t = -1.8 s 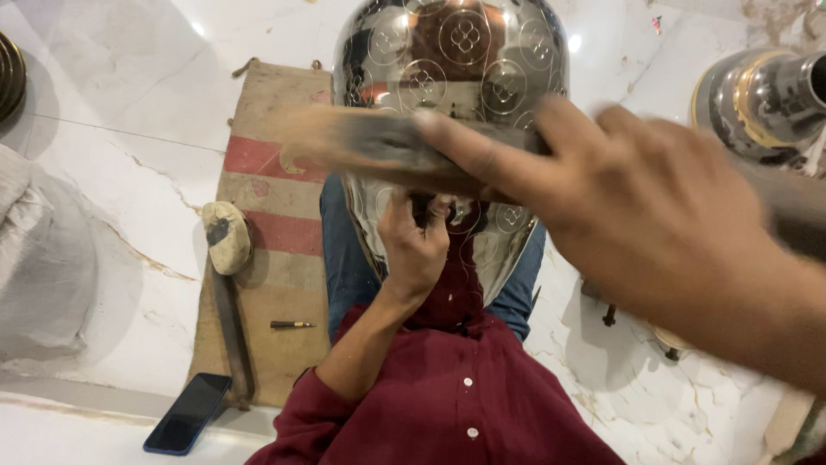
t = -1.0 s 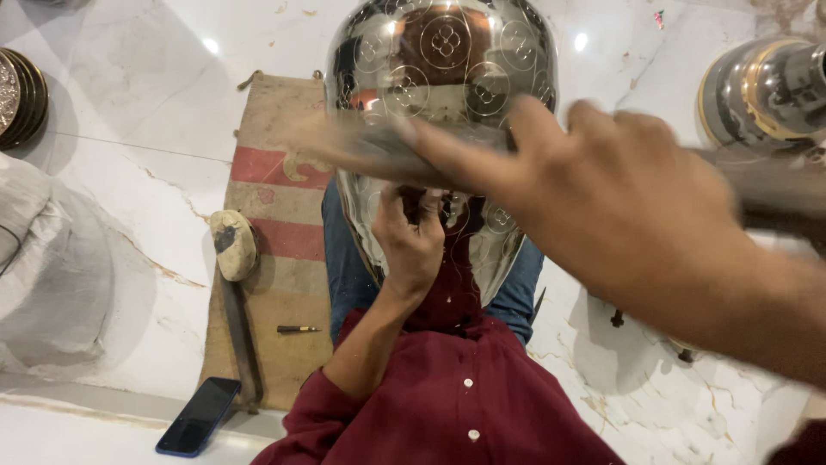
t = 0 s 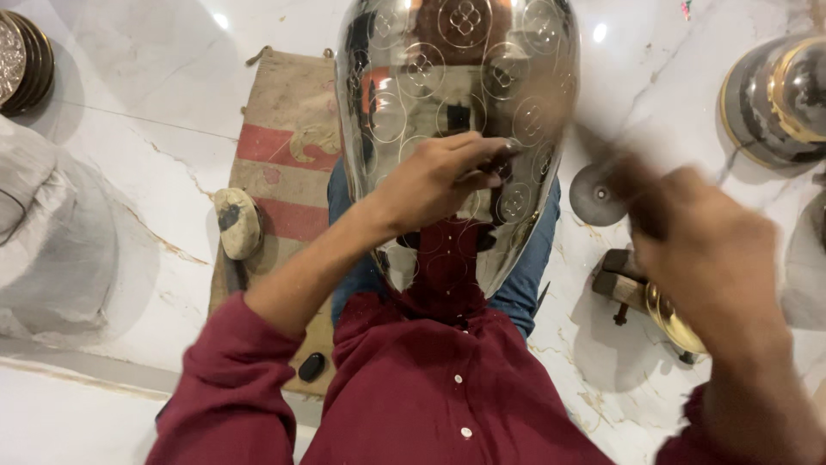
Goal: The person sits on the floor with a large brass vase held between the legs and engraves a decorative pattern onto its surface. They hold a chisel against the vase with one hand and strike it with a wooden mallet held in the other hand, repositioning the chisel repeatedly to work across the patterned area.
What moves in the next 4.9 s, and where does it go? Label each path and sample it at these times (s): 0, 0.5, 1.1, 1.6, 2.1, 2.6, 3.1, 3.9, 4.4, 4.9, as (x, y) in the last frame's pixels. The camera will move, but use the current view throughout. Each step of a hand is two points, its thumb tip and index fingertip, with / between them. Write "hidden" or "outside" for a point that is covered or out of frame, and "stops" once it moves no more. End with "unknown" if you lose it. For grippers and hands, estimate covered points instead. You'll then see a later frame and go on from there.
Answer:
wooden mallet stick: (632, 187) (701, 220) (714, 230) (647, 244) (573, 158) (593, 182) (545, 140) (629, 209) (615, 269) (558, 253)
small metal chisel: (497, 156) (516, 176) (512, 173) (498, 172) (428, 183) (414, 213) (421, 191) (483, 176) (521, 207) (507, 160)
left hand: (497, 180)/(511, 143) (503, 195)/(533, 166) (499, 195)/(531, 157) (487, 198)/(508, 173) (449, 187)/(439, 168) (441, 195)/(420, 180) (451, 187)/(431, 174) (488, 197)/(492, 166) (502, 224)/(538, 201) (490, 186)/(522, 152)
right hand: (643, 209)/(650, 183) (617, 242)/(658, 234) (636, 226)/(688, 211) (631, 265)/(627, 189) (597, 193)/(538, 96) (567, 188)/(472, 150) (543, 171)/(499, 79) (640, 242)/(615, 172) (572, 274)/(592, 263) (545, 293)/(582, 243)

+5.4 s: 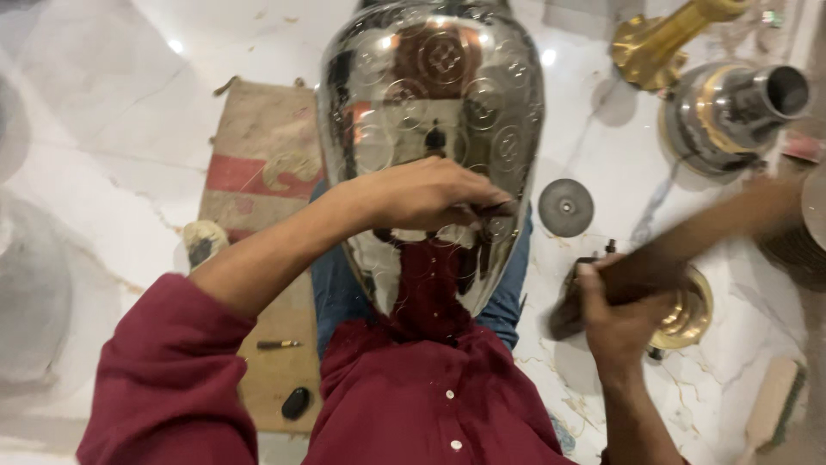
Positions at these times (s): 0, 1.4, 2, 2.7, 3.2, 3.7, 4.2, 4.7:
wooden mallet stick: (671, 252) (531, 158) (579, 138) (747, 133) (491, 181) (599, 173) (621, 218) (564, 272)
small metal chisel: (494, 209) (410, 207) (328, 220) (413, 212) (397, 235) (418, 206) (456, 190) (503, 220)
left hand: (473, 230)/(513, 201) (435, 209)/(422, 195) (344, 209)/(327, 203) (434, 217)/(410, 202) (421, 215)/(399, 198) (440, 204)/(429, 194) (464, 211)/(466, 179) (484, 241)/(514, 214)
right hand: (586, 259)/(605, 264) (538, 171)/(466, 123) (595, 189)/(572, 141) (695, 161)/(752, 112) (535, 199)/(451, 154) (597, 212)/(520, 150) (615, 232)/(595, 173) (555, 295)/(586, 267)

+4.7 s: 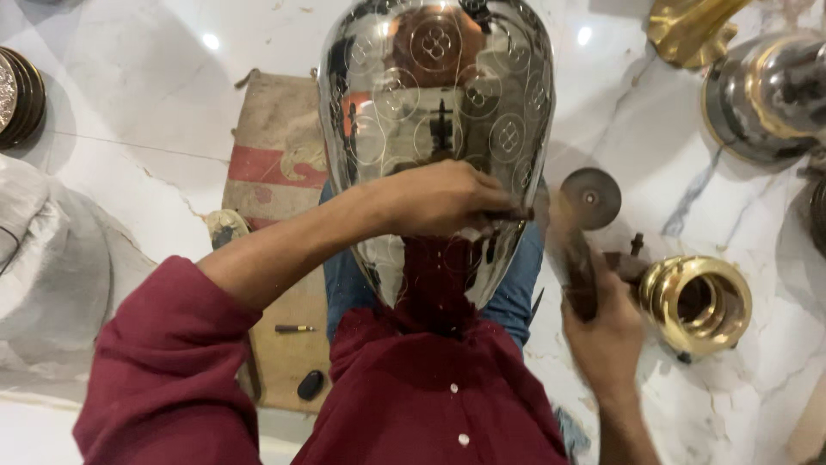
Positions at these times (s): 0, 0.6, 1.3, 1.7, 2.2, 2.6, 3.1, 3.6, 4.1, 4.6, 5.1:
wooden mallet stick: (578, 269) (625, 294) (702, 188) (596, 92) (578, 92) (626, 213) (598, 221) (668, 172) (622, 77) (566, 72) (390, 52)
small metal chisel: (510, 213) (457, 28) (513, 137) (414, 154) (419, 137) (500, 109) (522, 140) (514, 128) (440, 122) (412, 153) (395, 162)
left hand: (490, 235)/(522, 208) (477, 76)/(494, 43) (490, 163)/(525, 122) (440, 148)/(422, 130) (447, 141)/(433, 125) (508, 145)/(538, 108) (498, 162)/(547, 132) (496, 156)/(529, 115) (458, 130)/(447, 98) (436, 144)/(418, 130) (423, 140)/(394, 130)
right hand: (568, 292)/(602, 264) (557, 298)/(609, 283) (635, 215)/(681, 151) (594, 121)/(505, 75) (632, 133)/(552, 72) (601, 249)/(656, 191) (587, 259)/(619, 224) (628, 196)/(672, 164) (627, 111)/(573, 63) (566, 85)/(467, 37) (483, 84)/(384, 17)

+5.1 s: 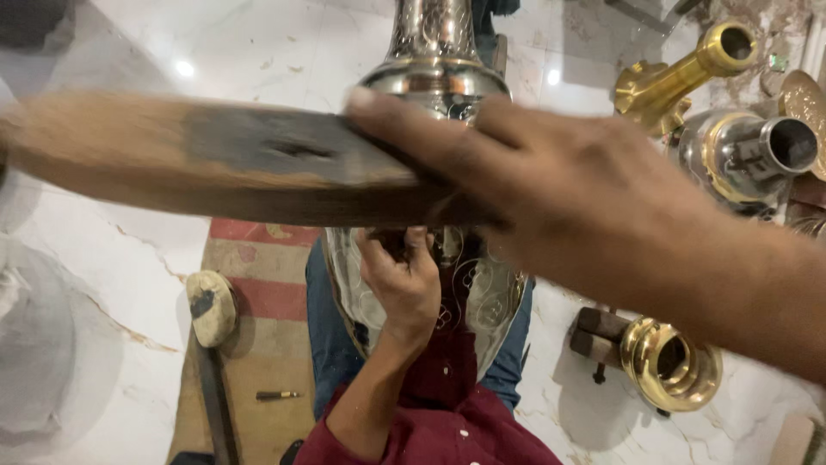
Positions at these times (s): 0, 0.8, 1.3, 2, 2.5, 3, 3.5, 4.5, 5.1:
wooden mallet stick: (400, 168) (612, 175) (648, 254) (669, 264) (693, 221) (540, 192) (630, 193) (612, 193) (600, 329)
small metal chisel: (392, 242) (441, 197) (503, 217) (496, 217) (490, 218) (402, 236) (405, 222) (451, 206) (513, 260)
left hand: (420, 221)/(391, 210) (459, 208)/(450, 176) (489, 238)/(515, 205) (485, 240)/(518, 202) (477, 239)/(504, 206) (432, 230)/(418, 216) (430, 221)/(409, 205) (465, 226)/(468, 184) (485, 271)/(530, 257)
right hand: (489, 197)/(396, 140) (624, 208)/(569, 155) (596, 285)/(618, 239) (612, 279)/(641, 263) (599, 283)/(639, 232) (564, 213)/(466, 161) (593, 201)/(517, 151) (617, 233)/(598, 184) (562, 322)/(596, 304)

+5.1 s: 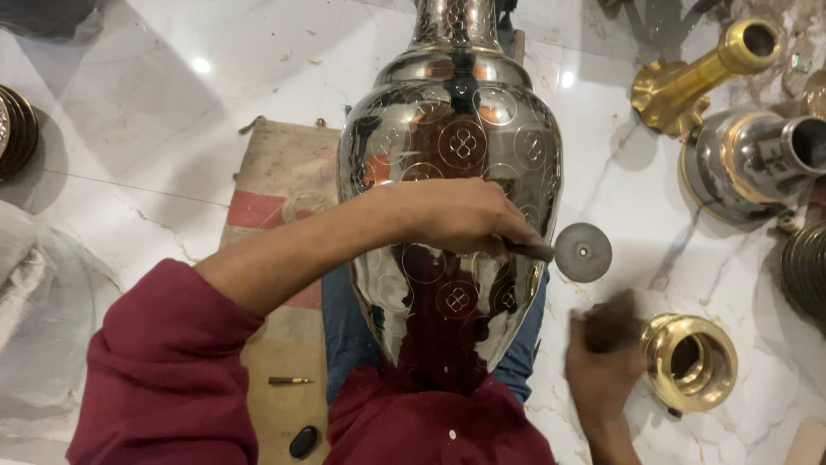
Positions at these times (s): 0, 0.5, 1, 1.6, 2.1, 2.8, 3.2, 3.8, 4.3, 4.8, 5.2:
wooden mallet stick: (613, 323) (590, 280) (651, 274) (606, 137) (506, 220) (506, 151) (582, 172) (680, 221) (616, 297) (563, 281) (536, 322)
small metal chisel: (529, 249) (512, 195) (522, 215) (454, 196) (441, 203) (422, 213) (425, 209) (496, 198) (526, 238) (323, 91) (303, 315)
left hand: (501, 260)/(547, 247) (501, 223)/(541, 182) (503, 236)/(545, 207) (469, 208)/(462, 173) (438, 232)/(420, 217) (446, 210)/(423, 195) (453, 202)/(441, 195) (494, 222)/(511, 189) (503, 252)/(539, 230) (377, 131)/(379, 109) (290, 284)/(287, 280)
right hand: (575, 315)/(610, 297) (569, 324)/(600, 275) (617, 281)/(641, 268) (666, 209)/(583, 160) (534, 231)/(411, 200) (565, 196)/(483, 121) (596, 183)/(509, 130) (618, 255)/(631, 209) (579, 305)/(611, 286) (553, 305)/(598, 266) (511, 322)/(541, 309)

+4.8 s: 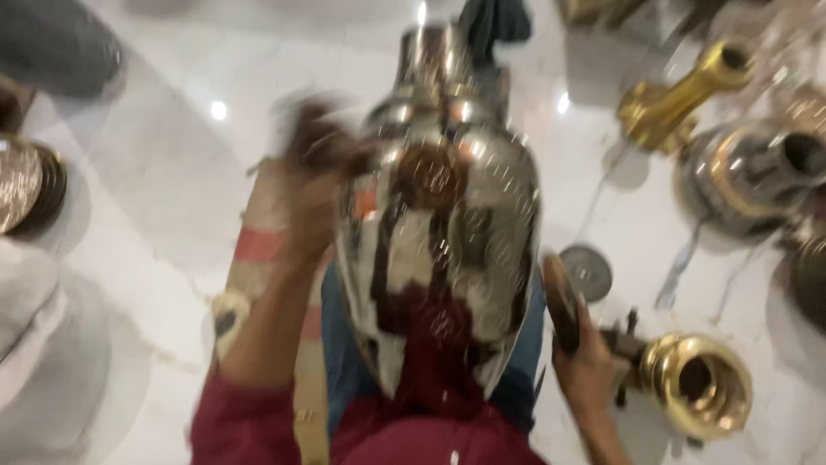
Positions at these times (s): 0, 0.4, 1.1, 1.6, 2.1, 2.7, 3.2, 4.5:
wooden mallet stick: (563, 304) (542, 346) hidden hidden hidden hidden hidden (612, 289)
small metal chisel: (314, 136) (307, 346) hidden hidden hidden hidden hidden (490, 254)
large shiny engraved vase: (439, 243) (439, 243) (439, 243) (439, 243) (439, 243) (430, 221) (432, 213) (433, 252)
left hand: (366, 168)/(366, 148) (294, 316)/(291, 312) unknown
right hand: (555, 329)/(596, 288) (516, 347)/(546, 333) (746, 186)/(790, 171) (690, 205)/(701, 167) (600, 170)/(612, 149) (522, 242)/(506, 234) (522, 223)/(521, 207) (588, 342)/(642, 299)

